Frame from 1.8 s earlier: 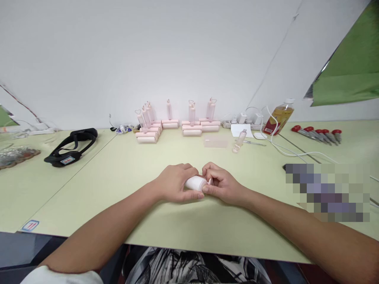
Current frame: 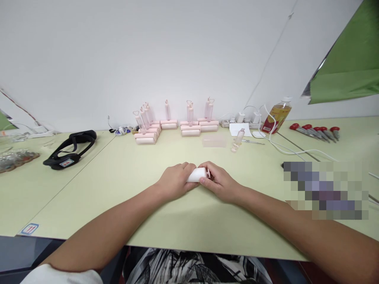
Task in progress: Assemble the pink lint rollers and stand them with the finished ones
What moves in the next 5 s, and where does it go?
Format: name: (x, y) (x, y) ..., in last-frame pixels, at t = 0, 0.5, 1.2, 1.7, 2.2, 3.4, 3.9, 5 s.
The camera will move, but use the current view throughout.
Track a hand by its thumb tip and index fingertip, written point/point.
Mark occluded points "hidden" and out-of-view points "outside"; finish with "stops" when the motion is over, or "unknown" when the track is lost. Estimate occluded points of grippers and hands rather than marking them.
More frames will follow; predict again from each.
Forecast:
pink lint roller head with white roll: (196, 175) (196, 175) (196, 175) (195, 175) (191, 173) (191, 169) (188, 166) (188, 166)
clear pink roller handle: (238, 140) (238, 140) (238, 140) (238, 140) hidden (211, 164) (196, 166) (195, 187)
left hand: (199, 183)/(194, 175) (199, 183)/(194, 174) (199, 182)/(194, 173) (199, 183)/(195, 172) (195, 180)/(190, 173) (191, 171)/(198, 160) (194, 172)/(189, 169) (199, 195)/(190, 189)
right hand: (199, 178)/(199, 174) (200, 178)/(198, 172) (200, 177)/(196, 170) (202, 177)/(197, 169) (231, 143)/(234, 135) (213, 171)/(217, 177) (218, 155)/(220, 162) (205, 189)/(217, 197)

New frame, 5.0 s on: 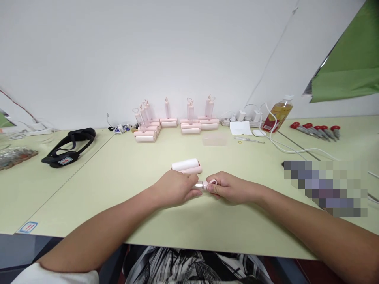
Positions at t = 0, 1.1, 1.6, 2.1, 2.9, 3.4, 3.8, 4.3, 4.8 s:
clear pink roller handle: (195, 185) (197, 165) (198, 173) (200, 173) (203, 176) stops
left hand: (199, 193)/(190, 187) (194, 172)/(190, 165) (202, 182)/(197, 167) (193, 172)/(189, 163) (190, 160)/(186, 166) (192, 162)/(189, 167) (193, 166)/(188, 165) (194, 167)/(188, 167) (197, 170)/(193, 168)
right hand: (205, 187)/(217, 196) (213, 161)/(217, 175) (202, 187)/(201, 185) (203, 185)/(206, 179) (203, 181)/(205, 179) (201, 181)/(199, 180) (201, 180)/(200, 180) (202, 181)/(202, 183) (202, 180)/(199, 181)

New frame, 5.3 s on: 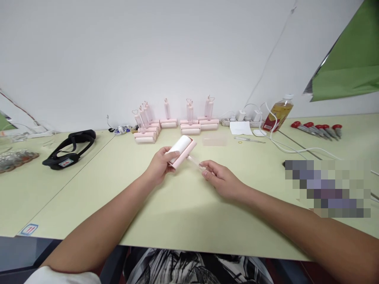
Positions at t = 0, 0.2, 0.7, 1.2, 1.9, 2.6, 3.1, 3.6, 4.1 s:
pink lint roller head with white roll: (182, 151) (186, 143) (182, 138) (190, 148) (191, 152) (194, 154) (195, 155) (198, 157) (197, 160)
clear pink roller handle: (198, 164) (199, 162) (180, 169) (175, 173) (176, 176) (177, 176) (181, 168) (185, 168) (185, 169)
translucent pink roller cover: (214, 141) (214, 141) (214, 141) (209, 138) (197, 144) (200, 144) (201, 147) (203, 153) (201, 159)
left hand: (182, 152)/(177, 152) (182, 152)/(182, 147) (185, 152)/(186, 153) (189, 158)/(187, 164) (190, 160)/(186, 166) (191, 163)/(187, 167) (191, 166)/(189, 166) (190, 171)/(192, 166) (193, 175)/(193, 172)
right hand: (202, 170)/(199, 171) (200, 171)/(198, 170) (215, 152)/(213, 146) (217, 139)/(218, 139) (202, 144)/(208, 146) (206, 148)/(202, 144) (211, 156)/(207, 143) (211, 165)/(198, 148) (203, 172)/(192, 152)

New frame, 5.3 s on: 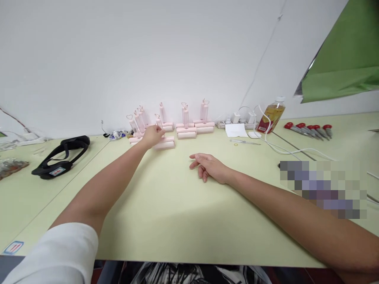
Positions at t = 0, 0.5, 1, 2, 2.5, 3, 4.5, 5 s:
pink lint roller head with white roll: (164, 143) (164, 131) stops
clear pink roller handle: (159, 125) (162, 115) stops
translucent pink roller cover: (165, 145) (164, 133) (167, 133) (163, 132) stops
left hand: (164, 131)/(163, 134) (165, 123)/(163, 122) (169, 118)/(166, 118) unknown
right hand: (195, 156)/(190, 158) (192, 159)/(188, 161) (190, 162)/(187, 162) (189, 166)/(186, 163) (199, 130)/(203, 119) (196, 120)/(199, 113) (201, 130)/(201, 120) (214, 127)/(210, 124)

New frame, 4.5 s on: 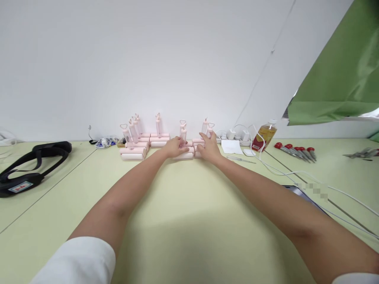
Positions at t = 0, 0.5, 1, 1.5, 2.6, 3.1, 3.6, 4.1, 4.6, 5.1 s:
pink lint roller: (201, 140) (201, 140) (208, 138) (213, 162) (196, 182) (188, 201) (190, 200) (188, 203) (188, 209) (188, 209)
translucent pink roller cover: hidden hidden (207, 142) (202, 168) (178, 182) stops
white adhesive roll: hidden hidden hidden (204, 162) (187, 180) (187, 191) (189, 190) (188, 184) (189, 183) (187, 186)
left hand: (189, 149)/(187, 145) (182, 149)/(178, 140) (177, 153)/(177, 145) (204, 176)/(200, 172) (188, 176)/(187, 173) (189, 194)/(188, 186) (189, 187)/(187, 185) (189, 191)/(185, 178) (184, 185)/(181, 178) (180, 184)/(175, 176)
right hand: (199, 145)/(200, 134) (212, 142)/(208, 139) (210, 134)/(210, 133) (225, 154)/(228, 155) (209, 187)/(210, 179) (199, 194)/(202, 188) (199, 191)/(205, 187) (200, 183)/(202, 179) (201, 186)/(197, 177) (199, 191)/(194, 183)

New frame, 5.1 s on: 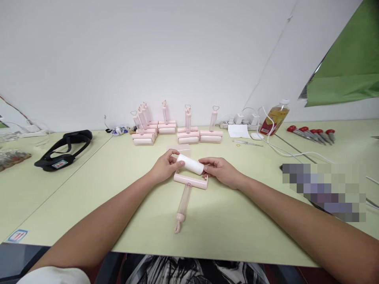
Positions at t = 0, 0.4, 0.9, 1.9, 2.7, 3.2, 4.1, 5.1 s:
pink lint roller: (190, 181) (190, 181) (190, 181) (190, 181) (190, 181) (190, 181) (190, 181) (190, 173)
white adhesive roll: (191, 164) (190, 165) (187, 163) (171, 151) (160, 147) (164, 143) stops
round pink end cap: (177, 159) (176, 160) (171, 161) (172, 172) (172, 172) (172, 172) (176, 166) (176, 165)
round pink end cap: (204, 170) (203, 169) (203, 167) (202, 165) (202, 165) (196, 164) (194, 164) (189, 165)
left hand: (184, 162)/(180, 157) (184, 165)/(178, 158) (181, 166)/(169, 159) (165, 144)/(165, 147) (159, 141)/(159, 141) (165, 148)/(165, 144) (174, 163)/(174, 166) (194, 185)/(186, 190)
right hand: (202, 169)/(197, 163) (202, 169)/(197, 163) (205, 169)/(198, 161) (206, 168)/(201, 160) (205, 167)/(200, 163) (201, 158)/(193, 154) (199, 163)/(194, 165) (201, 181)/(206, 179)

